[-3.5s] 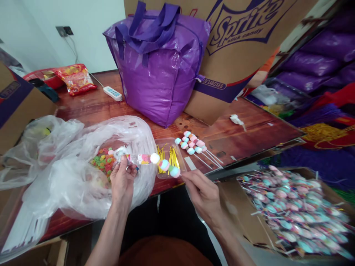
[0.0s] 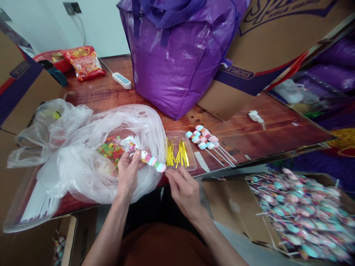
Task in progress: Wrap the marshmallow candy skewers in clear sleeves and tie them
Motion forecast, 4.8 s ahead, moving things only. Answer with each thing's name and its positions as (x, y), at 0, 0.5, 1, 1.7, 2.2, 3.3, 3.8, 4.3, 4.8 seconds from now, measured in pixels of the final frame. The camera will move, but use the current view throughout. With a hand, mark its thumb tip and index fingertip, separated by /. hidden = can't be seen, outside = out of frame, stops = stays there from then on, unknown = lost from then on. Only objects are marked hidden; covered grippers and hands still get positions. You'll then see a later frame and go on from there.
white and blue marshmallow skewer: (154, 163) (150, 164) (145, 162) (147, 160) (145, 159) (138, 157) (137, 146) (140, 146) (143, 147)
clear printed candy sleeve: (138, 151) (138, 153) (136, 150) (137, 151) (138, 153) (137, 156) (137, 143) (140, 144) (143, 145)
left hand: (140, 150)/(139, 150) (136, 149)/(139, 151) (136, 149)/(140, 151) (135, 147)/(143, 151) (140, 151)/(145, 156) (146, 161)/(148, 157) (143, 161)/(142, 167) (142, 159)/(138, 164) (144, 160)/(140, 161)
right hand: (170, 173)/(163, 173) (165, 172)/(165, 180) (161, 174)/(159, 180) (163, 172)/(160, 175) (161, 170)/(157, 173) (148, 168)/(146, 172) (173, 153)/(168, 158) (174, 147)/(170, 151) (176, 145)/(172, 147)

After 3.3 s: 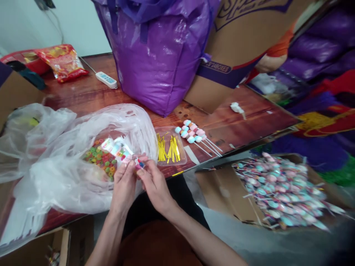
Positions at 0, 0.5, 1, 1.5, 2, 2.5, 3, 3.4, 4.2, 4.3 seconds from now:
white and blue marshmallow skewer: (129, 158) (126, 147) (130, 147) (133, 148) (132, 148) (135, 147) (135, 146) (135, 147) (144, 142) (143, 144)
clear printed candy sleeve: (128, 157) (125, 144) (130, 144) (133, 145) (133, 146) (135, 145) (136, 144) (135, 144) (144, 140) (143, 141)
gold twist tie: hidden hidden hidden hidden hidden (167, 140) (165, 137) (166, 137) (145, 157) (143, 157)
left hand: (136, 161)/(139, 157) (133, 162)/(133, 168) (133, 160)/(130, 165) (135, 160)/(131, 162) (135, 160)/(127, 161) (137, 159)/(131, 160) (137, 159)/(132, 160) (137, 159)/(132, 160) (145, 157)/(142, 159) (143, 156)/(141, 162)
right hand: (140, 168)/(138, 172) (164, 150)/(160, 156) (165, 144)/(162, 148) (167, 142)/(163, 145) (166, 140)/(164, 144) (169, 135)/(168, 137) (166, 134)/(164, 131) (173, 131)/(173, 133) (152, 156)/(154, 159) (150, 159)/(150, 158)

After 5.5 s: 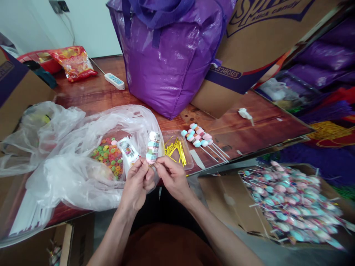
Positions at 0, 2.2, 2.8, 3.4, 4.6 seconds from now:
white and blue marshmallow skewer: (153, 149) (244, 160) hidden hidden hidden
clear printed candy sleeve: (153, 147) (243, 156) hidden hidden hidden
gold twist tie: (152, 164) (245, 178) hidden hidden hidden
clear printed candy sleeve: hidden hidden (130, 150) (156, 158) (166, 163)
right hand: (156, 164)/(155, 169) (258, 185)/(239, 188) (263, 180)/(264, 190) (161, 161)/(162, 161) (181, 161)/(188, 178)

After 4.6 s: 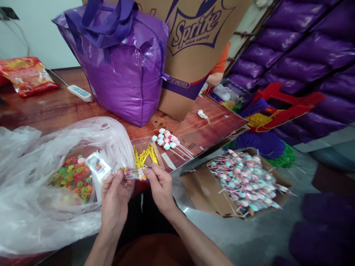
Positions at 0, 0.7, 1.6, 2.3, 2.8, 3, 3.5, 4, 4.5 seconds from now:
clear printed candy sleeve: (132, 174) (120, 170) (115, 165) (113, 167) (110, 167) stops
pink and blue marshmallow skewer: (169, 135) (169, 136) (146, 164) (143, 170) (139, 173) (140, 174) (140, 174) (140, 172) (138, 176)
left hand: (123, 170)/(121, 173) (109, 166)/(108, 170) (99, 163)/(103, 167) (98, 165)/(101, 170) stops
right hand: (145, 169)/(154, 183) (179, 141)/(180, 142) (167, 169)/(163, 171) (163, 176)/(159, 178) (159, 179)/(156, 180) (160, 179)/(157, 180) (157, 178)/(155, 180) stops

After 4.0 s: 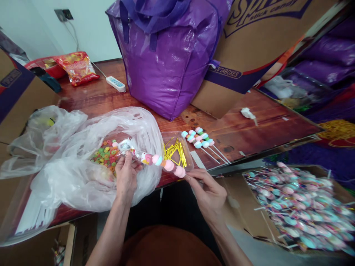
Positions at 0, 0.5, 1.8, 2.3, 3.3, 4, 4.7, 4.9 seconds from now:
pink and blue marshmallow skewer: (169, 166) (167, 169) (163, 167) (161, 168) (155, 170) (155, 165) (153, 168) (154, 165)
left hand: (131, 149)/(132, 156) (131, 150)/(132, 155) (131, 150)/(133, 155) (130, 151)/(133, 153) (143, 155)/(141, 156) (150, 155)/(153, 158) (141, 151)/(146, 154) (147, 154)/(152, 157)
right hand: (187, 176)/(187, 177) (189, 176)/(186, 178) (184, 174)/(180, 181) (181, 176)/(181, 185) (172, 184)/(170, 189) (169, 178)/(168, 186) (166, 179)/(165, 186) (162, 175)/(163, 184)

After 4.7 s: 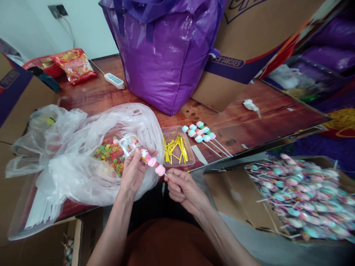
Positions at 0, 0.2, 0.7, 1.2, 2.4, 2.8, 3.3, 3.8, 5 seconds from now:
clear printed candy sleeve: (141, 152) (146, 152) (146, 152) (135, 151) (134, 151) (133, 151) (135, 151) (137, 151) (134, 152)
pink and blue marshmallow skewer: (153, 163) (153, 160) (151, 157) (142, 156) (139, 156) (138, 156) (140, 157) (141, 155) (138, 156)
left hand: (140, 147)/(146, 149) (147, 150)/(152, 152) (148, 150)/(152, 152) (135, 146)/(141, 151) (135, 151)/(143, 154) (135, 152)/(139, 151) (140, 153)/(142, 153) (146, 156)/(151, 157) (137, 151)/(139, 154)
right hand: (166, 173)/(166, 180) (162, 170)/(163, 178) (161, 167)/(161, 175) (170, 175)/(167, 180) (159, 175)/(153, 177) (156, 180)/(150, 180) (158, 180)/(152, 180) (157, 174)/(151, 172) (156, 173)/(151, 177)

